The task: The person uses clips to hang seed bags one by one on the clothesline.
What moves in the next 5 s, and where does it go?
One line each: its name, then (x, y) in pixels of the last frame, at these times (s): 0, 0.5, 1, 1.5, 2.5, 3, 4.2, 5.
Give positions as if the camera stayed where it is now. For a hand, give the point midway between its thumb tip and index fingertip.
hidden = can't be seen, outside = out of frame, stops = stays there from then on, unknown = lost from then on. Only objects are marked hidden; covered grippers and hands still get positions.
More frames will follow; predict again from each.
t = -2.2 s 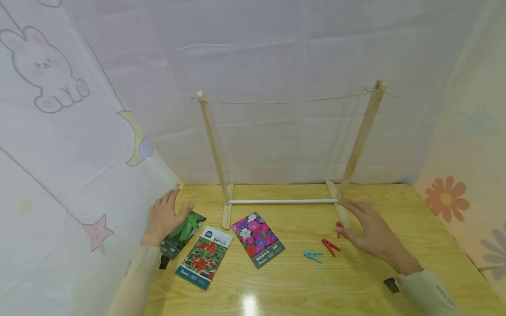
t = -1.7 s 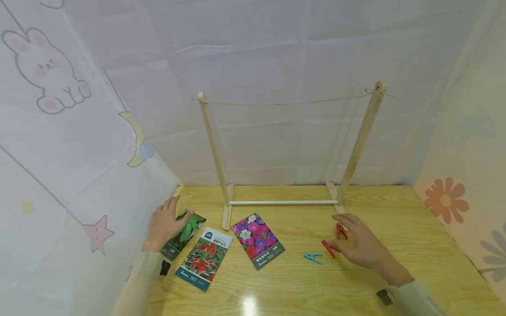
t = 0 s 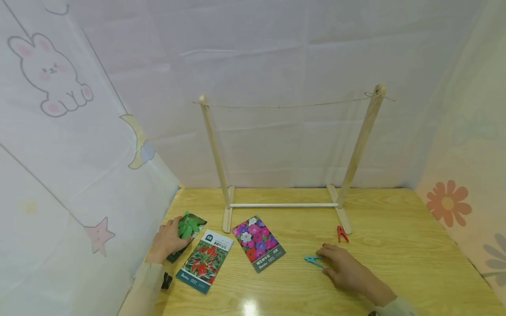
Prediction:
green leaf seed packet: (187, 233) (187, 233) (186, 235) (185, 237) (182, 235) (181, 230) (193, 211) (202, 204)
light blue clothespin: (313, 261) (313, 260) (314, 261) (313, 261) (314, 252) (313, 242) (309, 220) (303, 203)
left hand: (190, 228) (191, 228) (187, 225) (186, 224) (178, 220) (176, 214) (185, 198) (191, 191)
right hand: (325, 265) (324, 266) (324, 267) (324, 268) (325, 256) (323, 244) (317, 220) (312, 203)

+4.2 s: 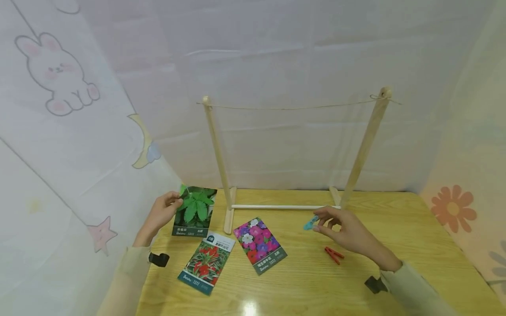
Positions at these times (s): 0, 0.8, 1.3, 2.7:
green leaf seed packet: (195, 212) (204, 204) (209, 197) (218, 180)
light blue clothespin: (311, 223) (306, 206) (304, 190) (288, 162)
left hand: (187, 198) (193, 191) (197, 186) (204, 168)
right hand: (320, 222) (315, 205) (312, 191) (297, 160)

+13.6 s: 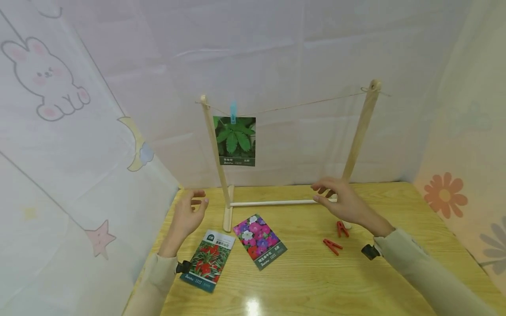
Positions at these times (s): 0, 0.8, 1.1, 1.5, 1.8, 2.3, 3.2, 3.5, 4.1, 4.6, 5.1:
left hand: (211, 197) (211, 210) (213, 216) (213, 224) (214, 230) (213, 240) (211, 245) (211, 245) (203, 243) (202, 241) (202, 233)
right hand: (318, 195) (329, 215) (333, 222) (336, 234) (339, 240) (342, 249) (342, 256) (343, 258) (344, 253) (344, 245) (344, 237)

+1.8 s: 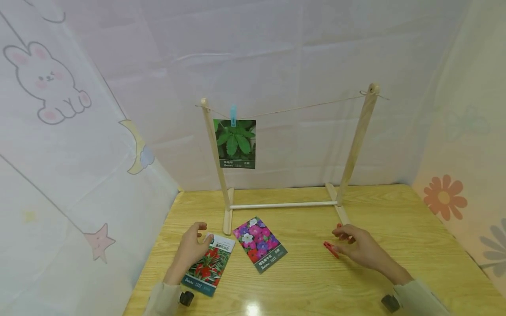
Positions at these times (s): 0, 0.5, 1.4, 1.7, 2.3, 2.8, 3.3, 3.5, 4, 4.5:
red flower seed packet: (208, 264) (209, 264) (209, 264) (208, 264) (206, 264) (206, 261) (208, 253) (210, 250) (217, 241) (227, 228)
red clothespin: (331, 249) (331, 249) (332, 249) (332, 249) (331, 249) (332, 244) (335, 238) (336, 233) (335, 219) (334, 205)
left hand: (214, 232) (213, 242) (211, 248) (211, 247) (204, 245) (203, 244) (202, 236) (205, 233) (210, 225) (217, 214)
right hand: (339, 242) (343, 251) (342, 258) (343, 260) (344, 255) (344, 247) (344, 238) (344, 233) (344, 217) (342, 204)

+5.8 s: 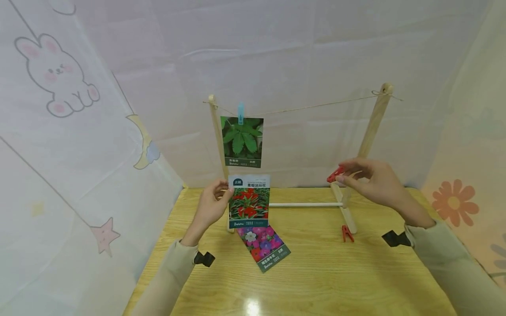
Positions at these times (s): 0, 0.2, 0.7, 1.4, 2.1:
red flower seed packet: (249, 202) (252, 197) (259, 190) (266, 179) (272, 169)
red clothespin: (335, 175) (334, 170) (335, 160) (334, 142) (331, 129)
left hand: (238, 188) (241, 185) (247, 178) (254, 166) (261, 155)
right hand: (345, 175) (344, 171) (345, 160) (343, 142) (339, 127)

